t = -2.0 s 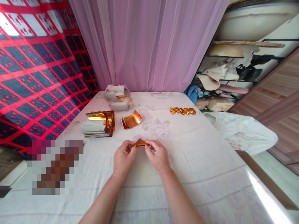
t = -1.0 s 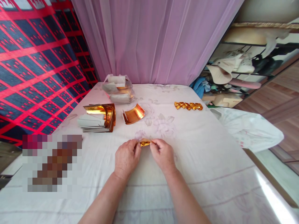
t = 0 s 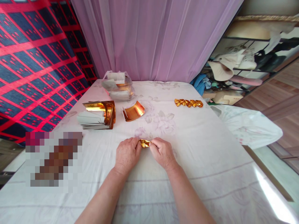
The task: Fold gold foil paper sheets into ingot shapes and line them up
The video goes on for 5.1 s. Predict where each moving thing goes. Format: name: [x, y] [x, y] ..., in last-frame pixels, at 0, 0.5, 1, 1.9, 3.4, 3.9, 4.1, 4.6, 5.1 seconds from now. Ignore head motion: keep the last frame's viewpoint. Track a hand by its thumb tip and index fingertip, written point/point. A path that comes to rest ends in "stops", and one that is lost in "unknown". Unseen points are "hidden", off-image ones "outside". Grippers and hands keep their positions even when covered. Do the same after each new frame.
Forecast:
folded gold foil ingot: [145, 144] [147, 143] [147, 144] [147, 144] [147, 144] [148, 140] [147, 140] [149, 133] [149, 135]
left hand: [138, 143]/[138, 146] [141, 145]/[143, 145] [140, 145]/[141, 148] [143, 144]/[146, 148] [140, 143]/[140, 150] [140, 141]/[141, 143] [139, 139]/[140, 141] [129, 133]/[133, 140] [128, 133]/[132, 141]
right hand: [152, 142]/[154, 152] [154, 140]/[151, 144] [154, 142]/[152, 148] [154, 142]/[156, 149] [154, 141]/[156, 149] [154, 140]/[153, 143] [153, 141]/[153, 147] [157, 138]/[155, 140] [158, 137]/[159, 142]

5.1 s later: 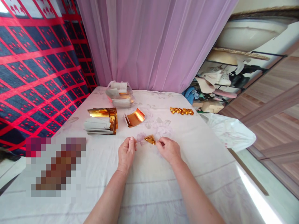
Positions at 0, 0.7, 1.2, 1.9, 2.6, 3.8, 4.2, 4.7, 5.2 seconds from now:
folded gold foil ingot: [150, 139] [165, 114] [166, 110] stops
gold foil paper sheet: [135, 118] [135, 118] [135, 118] [135, 118] [135, 118] [149, 125] [155, 137] [151, 145] [147, 161]
left hand: [133, 137]/[135, 145] [133, 138]/[136, 146] [132, 138]/[135, 145] [132, 138]/[135, 145] [130, 136]/[134, 144] [131, 136]/[135, 142] [132, 136]/[134, 141] [140, 140]/[140, 139] [140, 141]/[137, 134]
right hand: [158, 142]/[158, 146] [167, 117]/[167, 120] [167, 113]/[168, 115] [167, 114]/[167, 116] [147, 119]/[148, 117] [161, 124]/[158, 125] [169, 140]/[166, 139] [169, 150]/[164, 148] [161, 174]/[156, 175]

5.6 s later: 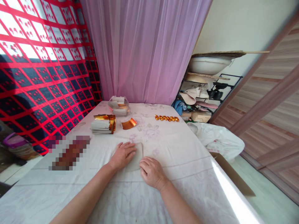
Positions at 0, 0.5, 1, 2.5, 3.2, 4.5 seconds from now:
gold foil paper sheet: [134, 156] [135, 164] [134, 163] [135, 160] stops
left hand: [134, 153]/[137, 151] [132, 165]/[136, 163] [125, 164]/[134, 155] [137, 177]/[139, 166] [134, 171]/[138, 165] [134, 171]/[139, 164]
right hand: [143, 168]/[139, 171] [143, 175]/[141, 178] [143, 163]/[140, 163] [143, 158]/[139, 158] stops

